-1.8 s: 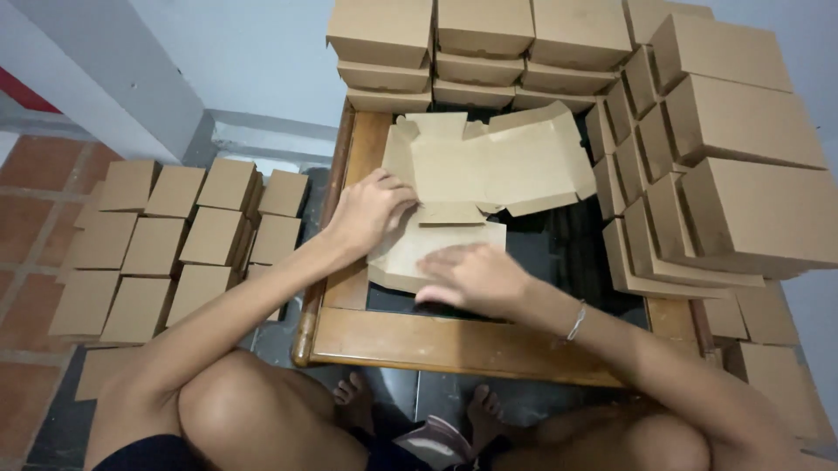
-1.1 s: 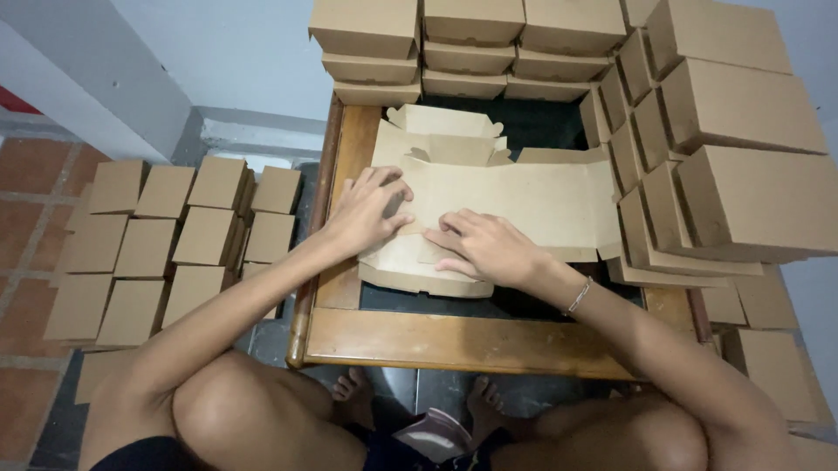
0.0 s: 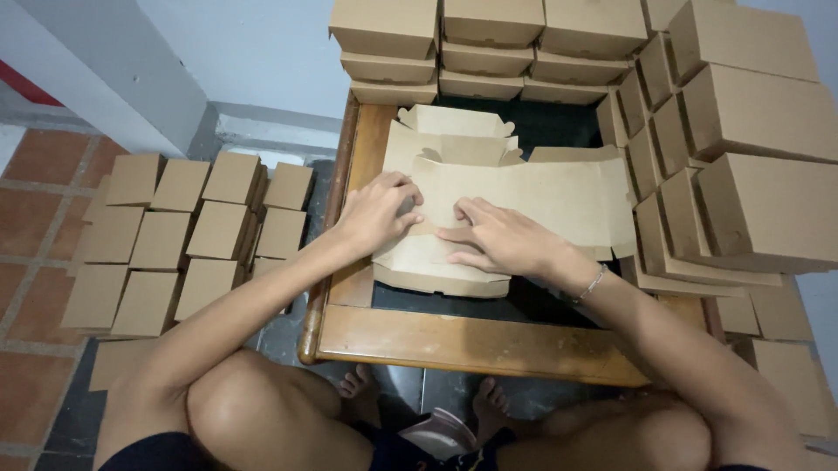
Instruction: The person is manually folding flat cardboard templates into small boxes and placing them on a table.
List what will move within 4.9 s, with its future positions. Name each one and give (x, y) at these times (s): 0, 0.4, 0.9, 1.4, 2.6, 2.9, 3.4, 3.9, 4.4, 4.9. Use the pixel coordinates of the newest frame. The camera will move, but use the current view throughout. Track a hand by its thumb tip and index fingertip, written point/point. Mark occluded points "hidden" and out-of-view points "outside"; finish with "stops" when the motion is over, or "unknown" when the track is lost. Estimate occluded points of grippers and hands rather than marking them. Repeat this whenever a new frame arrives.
brown cardboard box template: (517, 205) (516, 204) (517, 197) (495, 180) (486, 177) (486, 175) (484, 177) (470, 182) stops
left hand: (417, 218)/(417, 208) (421, 212)/(420, 205) (420, 205)/(420, 189) (399, 206)/(416, 191) (421, 208)/(428, 196) (421, 210)/(420, 216) (416, 218)/(414, 218) (430, 223)/(424, 224) (433, 230)/(440, 226) (446, 231)/(447, 227)
right hand: (450, 260)/(443, 237) (465, 268)/(461, 240) (458, 260)/(455, 229) (467, 242)/(460, 216) (474, 228)/(457, 219) (464, 222)/(440, 225) (473, 244)/(463, 231) (472, 228)/(472, 229) (479, 241)/(463, 245) (479, 225)/(454, 236)

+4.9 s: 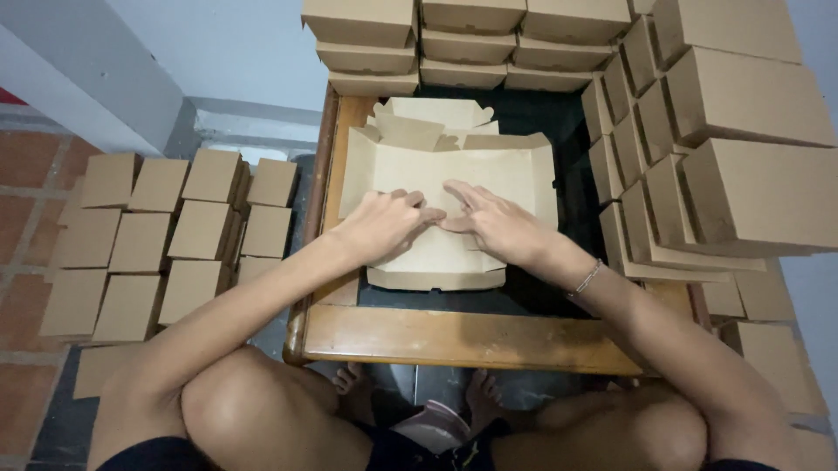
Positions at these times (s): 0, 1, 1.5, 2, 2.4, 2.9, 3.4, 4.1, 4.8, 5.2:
brown cardboard box template: (448, 173) (393, 165) (393, 164) (390, 163) (392, 168) (378, 168) (379, 169) (374, 168) (379, 163) (393, 178)
left hand: (431, 225)/(432, 221) (425, 222)/(419, 219) (423, 215)/(423, 212) (414, 218)/(411, 214) (455, 229)/(453, 210) (427, 233)/(425, 227) (447, 239)/(451, 226) (449, 237)/(448, 228) (373, 234)/(391, 203) (353, 205)/(350, 198)
right hand: (465, 218)/(440, 231) (460, 219)/(456, 220) (483, 231)/(469, 229) (461, 246)/(453, 228) (491, 250)/(485, 223) (466, 251)/(469, 238) (469, 240)/(473, 238) (463, 231)/(468, 209) (476, 234)/(480, 217) (500, 234)/(501, 217)

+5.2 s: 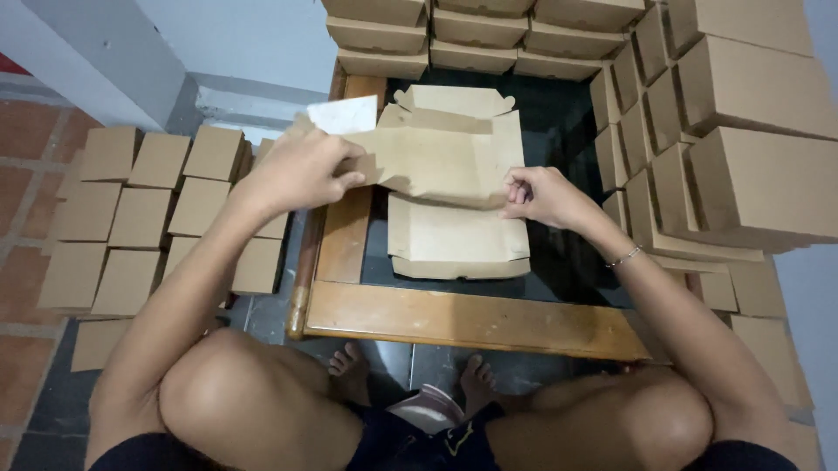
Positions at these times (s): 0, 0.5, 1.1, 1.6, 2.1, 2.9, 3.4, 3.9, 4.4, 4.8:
brown cardboard box template: (399, 157) (443, 135) (428, 147) (426, 155) (432, 158) (423, 158) (419, 153) stops
left hand: (358, 181)/(356, 175) (431, 91)/(438, 85) (479, 146)/(479, 135) (433, 132)/(436, 150) (418, 123)/(421, 125) (461, 149)/(453, 156) (443, 138)/(430, 148) (446, 139)/(430, 148) (462, 145)/(445, 154) (474, 155)/(467, 156)
right hand: (502, 218)/(505, 201) (513, 187)/(512, 179) (504, 209)/(506, 152) (524, 181)/(507, 157) (532, 174)/(509, 153) (520, 182)/(500, 141) (502, 189)/(504, 194) (470, 210)/(487, 205) (502, 168)/(492, 165) (487, 178)/(506, 155)

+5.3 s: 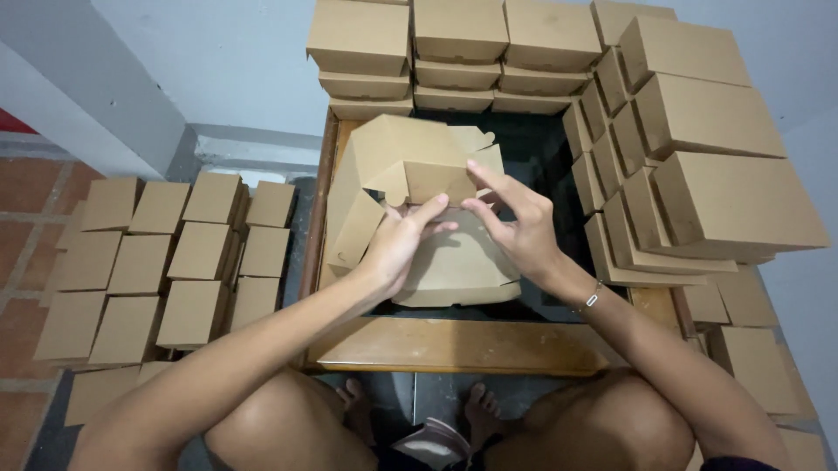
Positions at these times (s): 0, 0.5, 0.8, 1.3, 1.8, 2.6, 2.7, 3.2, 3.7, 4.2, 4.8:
brown cardboard box template: (397, 177) (399, 180) (397, 182) (398, 185) (394, 184) (396, 180) (397, 175) (383, 185) (417, 222) (439, 245) (419, 253)
left hand: (452, 194)/(447, 182) (444, 201)/(428, 204) (447, 201)/(429, 203) (447, 203)/(432, 203) (446, 198)/(428, 197) (445, 187)/(437, 199) (444, 190)/(436, 202) (467, 191)/(467, 205) (434, 232)/(433, 219) (428, 235)/(435, 239) (425, 179)/(438, 177)
right hand: (463, 200)/(468, 163) (455, 201)/(465, 186) (455, 200)/(469, 192) (460, 194)/(476, 188) (458, 199)/(462, 185) (463, 199)/(473, 211) (459, 205)/(475, 214) (458, 220)/(476, 216) (497, 211)/(482, 146) (459, 240)/(467, 157) (443, 254)/(448, 170)

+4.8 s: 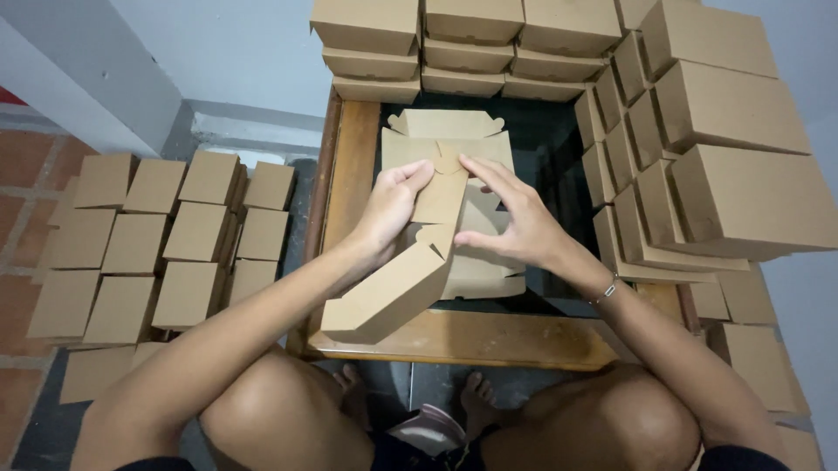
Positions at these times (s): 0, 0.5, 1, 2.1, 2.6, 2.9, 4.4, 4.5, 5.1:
brown cardboard box template: (426, 242) (402, 238) (342, 193) (383, 212) (385, 211) (385, 205) (408, 198) stops
left hand: (434, 165)/(447, 164) (426, 147)/(428, 136) (431, 161)/(443, 150) (469, 218)/(482, 195) (467, 202)/(478, 179) (468, 200)/(472, 184) (477, 202)/(485, 176) (477, 203)/(484, 178) (481, 225)/(489, 170)
right hand: (451, 245)/(459, 157) (447, 249)/(447, 177) (450, 281)/(441, 230) (477, 188)/(466, 213) (470, 190)/(469, 195) (476, 188)/(482, 193) (501, 175)/(495, 162) (498, 177)/(494, 165) (467, 199)/(485, 149)

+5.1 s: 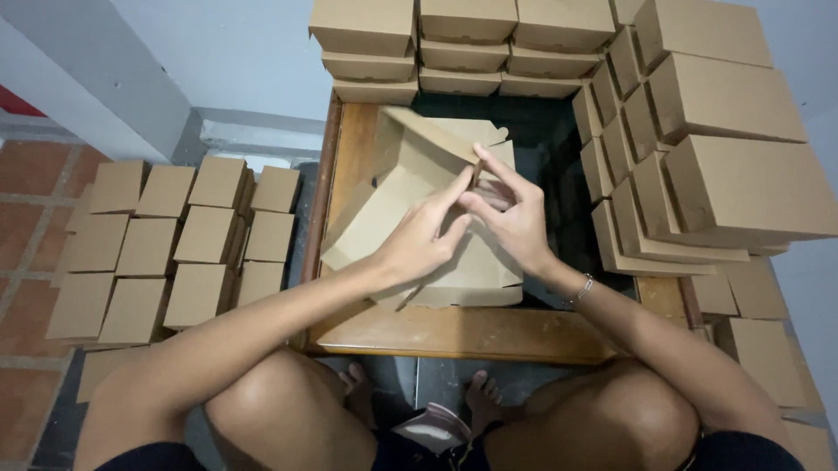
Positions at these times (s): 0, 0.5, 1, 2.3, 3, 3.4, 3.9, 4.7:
brown cardboard box template: (399, 199) (452, 246) (451, 247) (475, 246) (456, 228) (441, 202) (430, 170) (438, 198)
left hand: (474, 218)/(481, 164) (393, 139)/(395, 102) (401, 144)/(424, 148) (448, 223)/(452, 211) (441, 161)/(455, 176) (418, 148)/(426, 149) (370, 131)/(371, 137) (441, 163)/(442, 170)
right hand: (461, 194)/(477, 144) (509, 160)/(505, 134) (503, 163)/(495, 145) (531, 149)/(525, 148) (486, 200)/(478, 170) (479, 195)/(471, 160) (493, 168)/(478, 161) (455, 208)/(449, 219)

